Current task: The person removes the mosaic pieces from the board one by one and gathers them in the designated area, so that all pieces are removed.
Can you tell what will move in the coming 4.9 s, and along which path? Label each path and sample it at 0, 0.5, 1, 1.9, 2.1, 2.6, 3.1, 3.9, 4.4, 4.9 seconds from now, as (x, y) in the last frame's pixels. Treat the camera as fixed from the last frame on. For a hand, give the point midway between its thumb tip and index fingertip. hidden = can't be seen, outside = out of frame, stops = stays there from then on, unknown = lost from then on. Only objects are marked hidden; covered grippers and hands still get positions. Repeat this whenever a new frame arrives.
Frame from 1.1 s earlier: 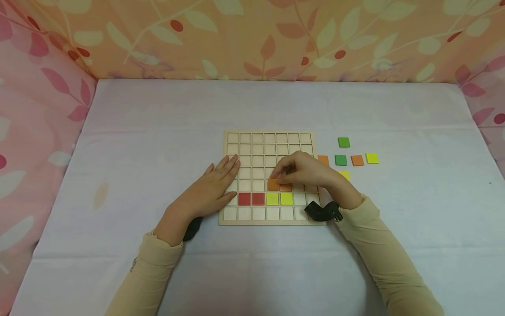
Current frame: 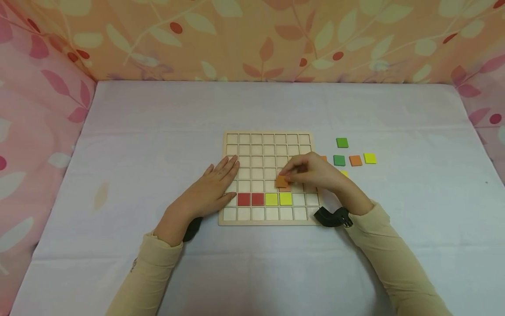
orange square tile: (282, 182) (288, 183) (291, 184) (300, 181) (303, 179) (316, 174) (325, 168) (345, 168) (350, 167) (358, 173)
right hand: (283, 178) (289, 180) (294, 181) (302, 178) (305, 176) (319, 169) (330, 164) (349, 164) (355, 164) (361, 170)

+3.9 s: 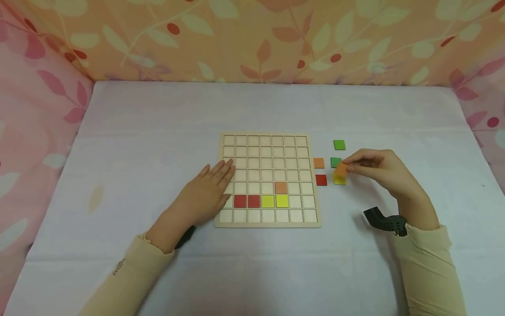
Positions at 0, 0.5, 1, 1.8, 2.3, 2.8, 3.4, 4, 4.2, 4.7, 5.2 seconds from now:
orange square tile: (341, 170) (347, 170) (354, 175) stops
right hand: (346, 166) (352, 166) (358, 172) (358, 173) (359, 172) (360, 170) (348, 169) (325, 176) (318, 178) (299, 180) (289, 183)

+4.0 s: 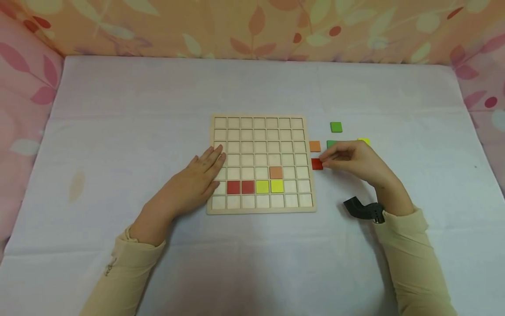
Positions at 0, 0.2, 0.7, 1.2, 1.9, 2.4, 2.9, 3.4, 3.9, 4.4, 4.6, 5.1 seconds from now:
right hand: (322, 162) (315, 165) (295, 167) (284, 170) (282, 170) (280, 171) (280, 171) (280, 172) (280, 173) (281, 171) (281, 171) (288, 171)

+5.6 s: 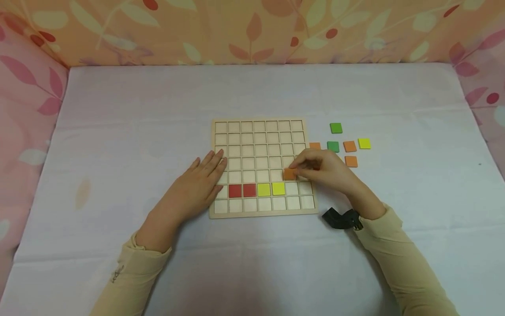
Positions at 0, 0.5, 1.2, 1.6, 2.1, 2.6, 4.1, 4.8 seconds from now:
orange square tile: (290, 174) (295, 170) (306, 163) (312, 162) (316, 162) (321, 160) (339, 155) (346, 154)
right hand: (292, 171) (297, 168) (310, 160) (316, 158) (321, 157) (325, 156) (343, 150) (350, 149)

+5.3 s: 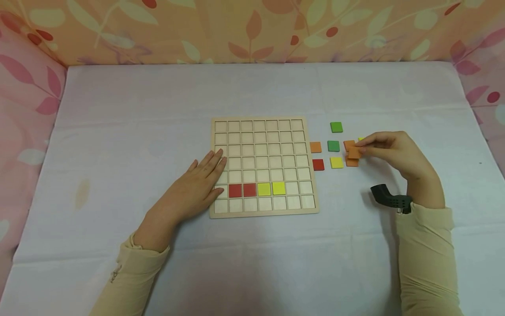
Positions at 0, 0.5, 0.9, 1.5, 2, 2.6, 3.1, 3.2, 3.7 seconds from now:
orange square tile: (354, 153) (364, 155) (366, 157) (368, 157) (368, 159) (368, 159) (368, 159) (368, 159) hidden
right hand: (360, 148) (368, 150) (370, 152) (373, 151) (375, 149) (372, 150) (362, 152) (358, 152) unknown

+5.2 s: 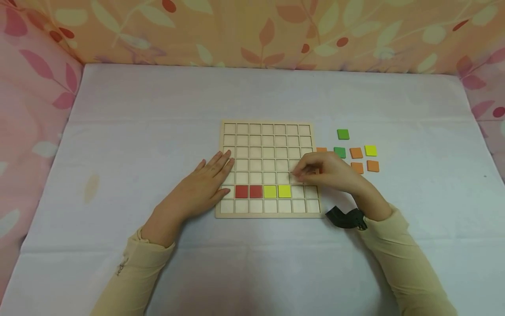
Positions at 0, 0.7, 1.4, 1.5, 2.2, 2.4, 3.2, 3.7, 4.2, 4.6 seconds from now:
red square tile: (241, 191) (241, 191) (241, 191) (241, 191) (241, 192) (242, 192) (244, 191) (254, 189) (284, 189) (288, 188)
right hand: (296, 180) (270, 184) (245, 190) (244, 191) (243, 190) (243, 190) (243, 189) (254, 186) (284, 187) (290, 187)

